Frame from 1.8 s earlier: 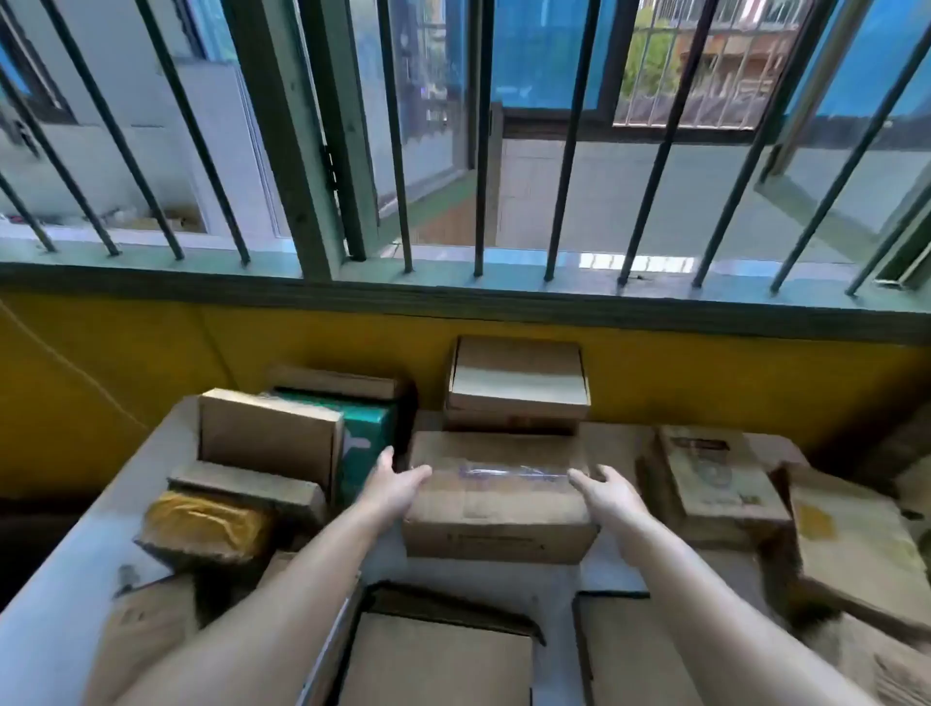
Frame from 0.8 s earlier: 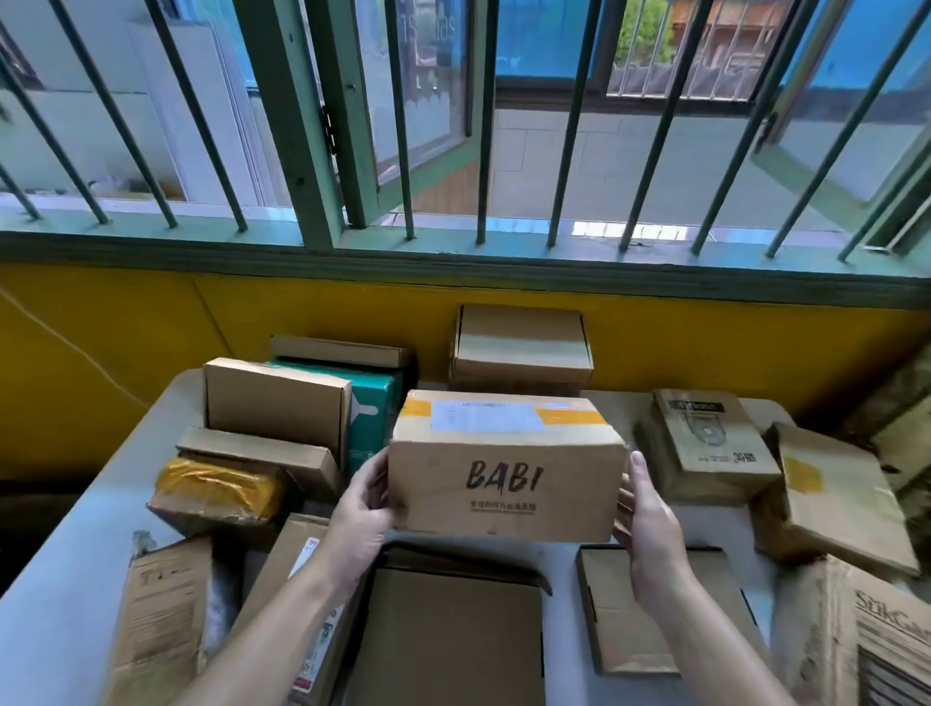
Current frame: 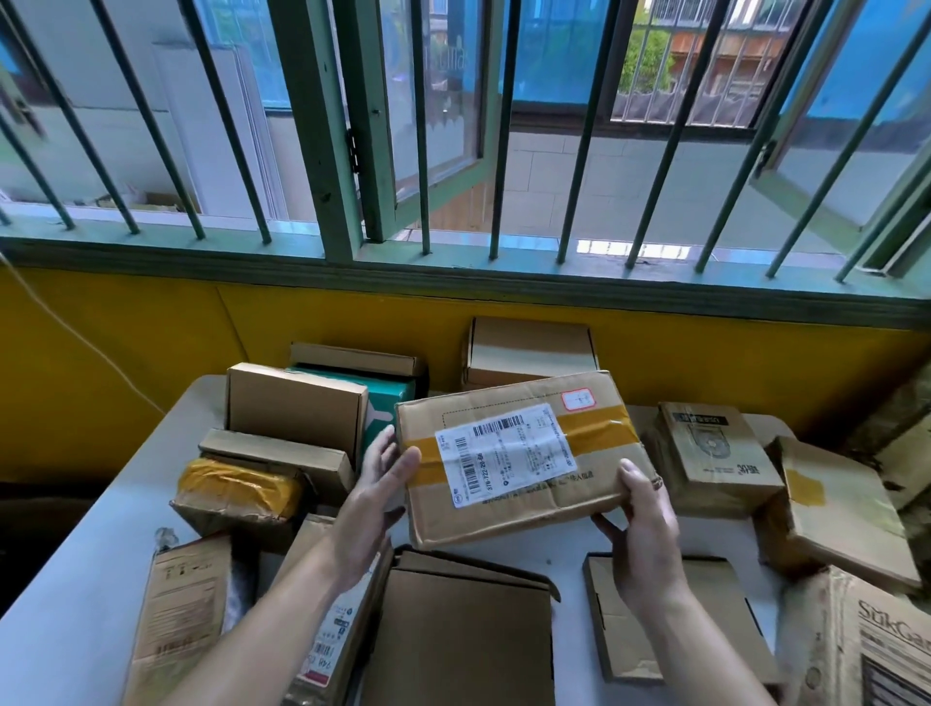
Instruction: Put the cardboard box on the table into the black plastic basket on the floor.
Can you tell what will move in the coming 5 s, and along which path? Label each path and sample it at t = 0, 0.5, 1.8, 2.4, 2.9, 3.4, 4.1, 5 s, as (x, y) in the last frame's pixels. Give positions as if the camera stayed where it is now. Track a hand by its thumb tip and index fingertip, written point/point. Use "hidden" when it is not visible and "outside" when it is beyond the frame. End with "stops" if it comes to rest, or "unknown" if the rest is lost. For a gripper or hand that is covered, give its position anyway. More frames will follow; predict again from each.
BABI cardboard box with yellow tape: (521, 457) (511, 411) outside outside outside outside (15, 558) (23, 557)
left hand: (423, 461)/(408, 424) (362, 391)/(398, 377) unknown
right hand: (619, 464)/(613, 459) (635, 464)/(622, 428) outside outside outside outside (37, 566)/(51, 562) outside

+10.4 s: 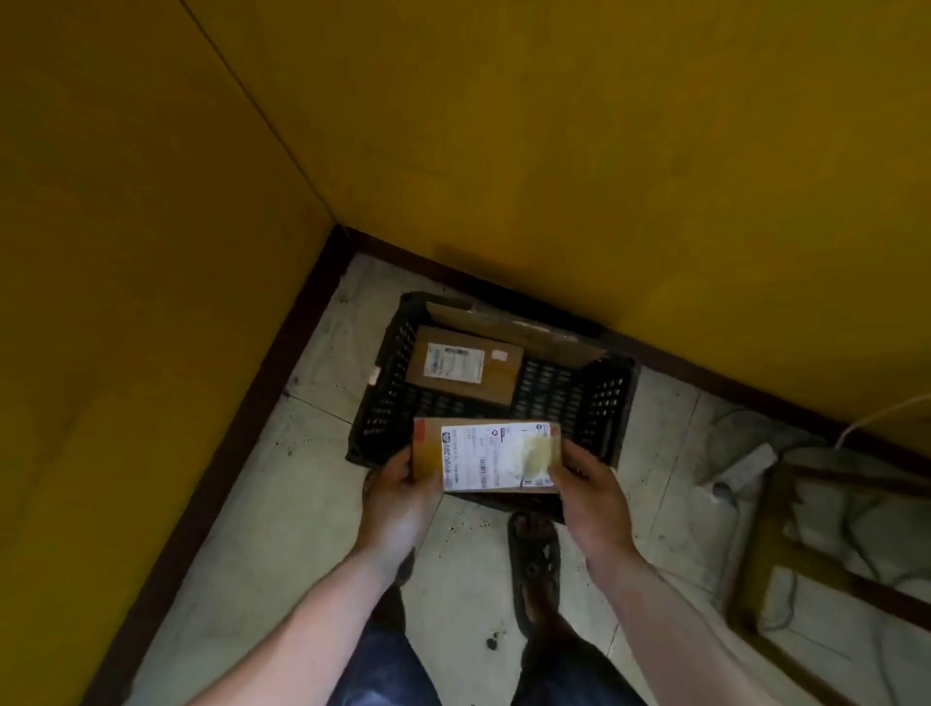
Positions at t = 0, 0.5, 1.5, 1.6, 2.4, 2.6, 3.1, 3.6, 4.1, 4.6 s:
small narrow cardboard box with green-stained label: (487, 456) (448, 420) (440, 407) stops
left hand: (448, 463)/(448, 445) (427, 414)/(431, 412) (454, 417)/(456, 409) (479, 424)/(487, 416) outside unknown
right hand: (547, 455)/(535, 433) (475, 430)/(470, 418) (517, 441)/(504, 441) (543, 455)/(530, 450) unknown

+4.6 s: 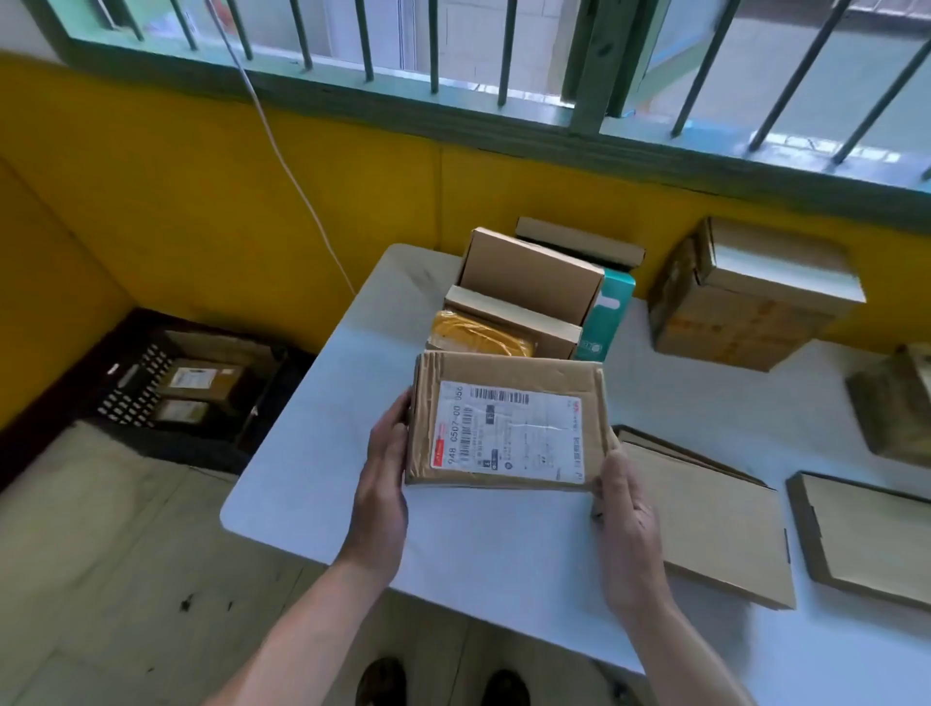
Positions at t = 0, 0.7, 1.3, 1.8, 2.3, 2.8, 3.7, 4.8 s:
cardboard box with red-cornered white label: (508, 422) (517, 408) (152, 433) (75, 373) (133, 336) (201, 368) (268, 399) (261, 393)
left hand: (406, 422)/(423, 387) (353, 411)/(392, 363) outside/(34, 438) (4, 379)/(11, 370) (91, 318)/(88, 309) (185, 364)/(190, 353) (249, 408)/(254, 396) (189, 267)/(203, 269)
right hand: (605, 452)/(584, 425) (671, 466)/(636, 406) (189, 426)/(202, 405) (96, 358)/(118, 348) (143, 327)/(197, 326) (194, 382)/(208, 385) (251, 414)/(261, 422) (180, 300)/(195, 300)

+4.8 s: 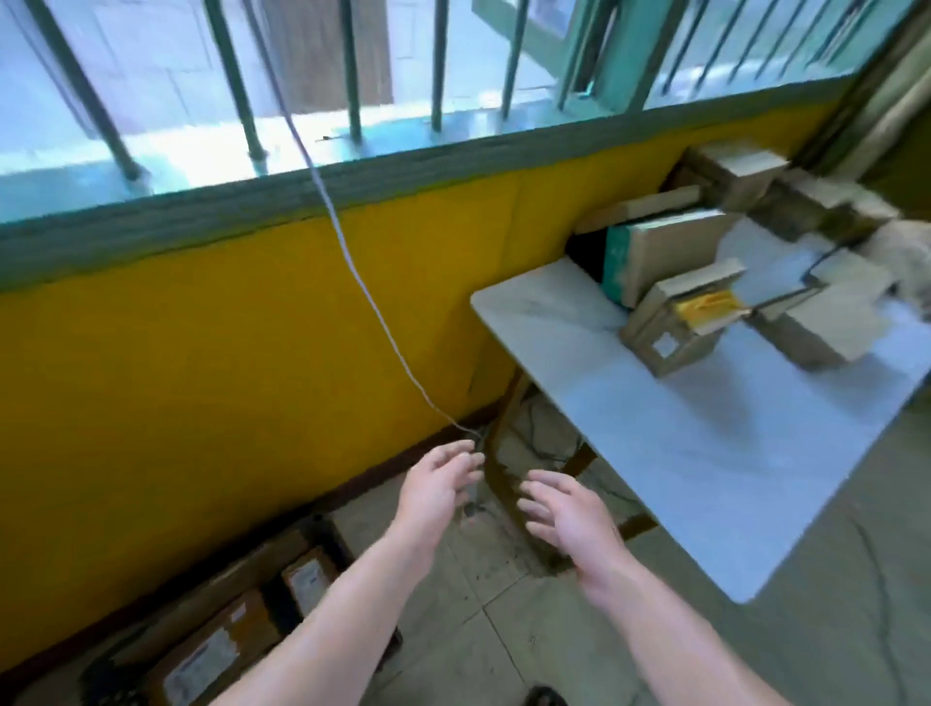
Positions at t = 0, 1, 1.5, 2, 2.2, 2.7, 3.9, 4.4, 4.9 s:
small yellow-taped box with blue-striped label: (687, 329) (687, 329) (693, 332) (732, 394) (740, 390) (821, 344) (698, 554) (464, 676) (319, 653)
left hand: (466, 451)/(476, 441) (725, 326)/(686, 319) (714, 312)/(701, 318) (770, 397)/(755, 388) (786, 401)/(766, 386) (906, 357)/(866, 342) (844, 657)/(765, 627) outside outside/(264, 692)
right hand: (531, 484)/(522, 474) (800, 360)/(783, 357) (767, 293)/(745, 300) (807, 353)/(798, 360) (820, 361)/(808, 358) outside/(904, 307) (793, 493)/(769, 493) (524, 628)/(515, 613) (342, 611)/(332, 602)

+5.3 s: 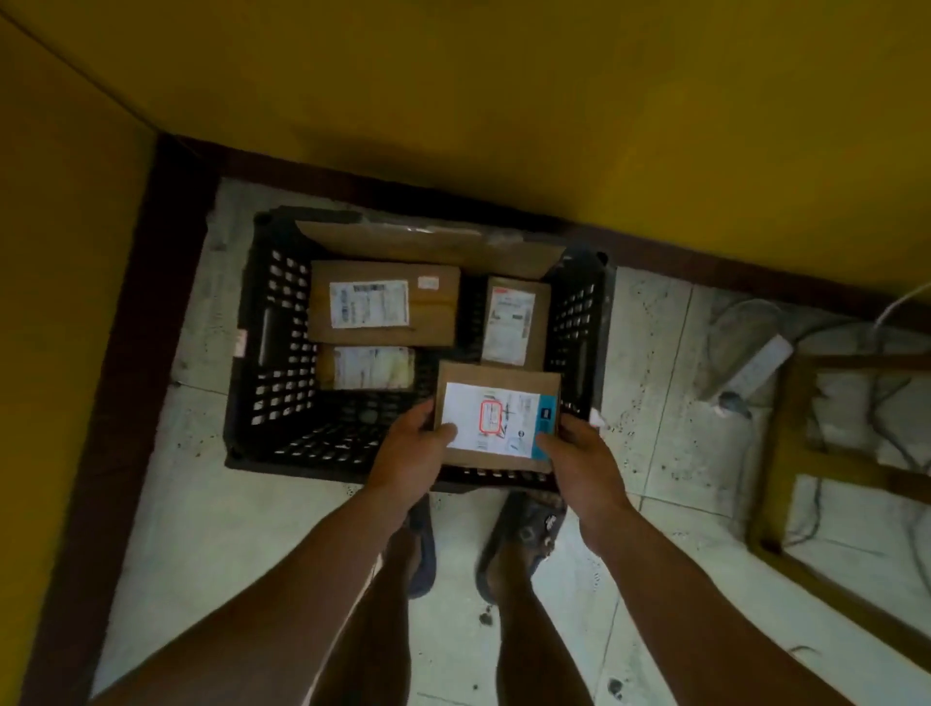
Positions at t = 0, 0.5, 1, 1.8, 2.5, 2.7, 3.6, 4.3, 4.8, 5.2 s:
left hand: (451, 424)/(456, 396) (471, 417)/(473, 407) (476, 413)/(487, 411) unknown
right hand: (539, 431)/(541, 412) (512, 423)/(522, 411) (522, 426)/(525, 414) unknown

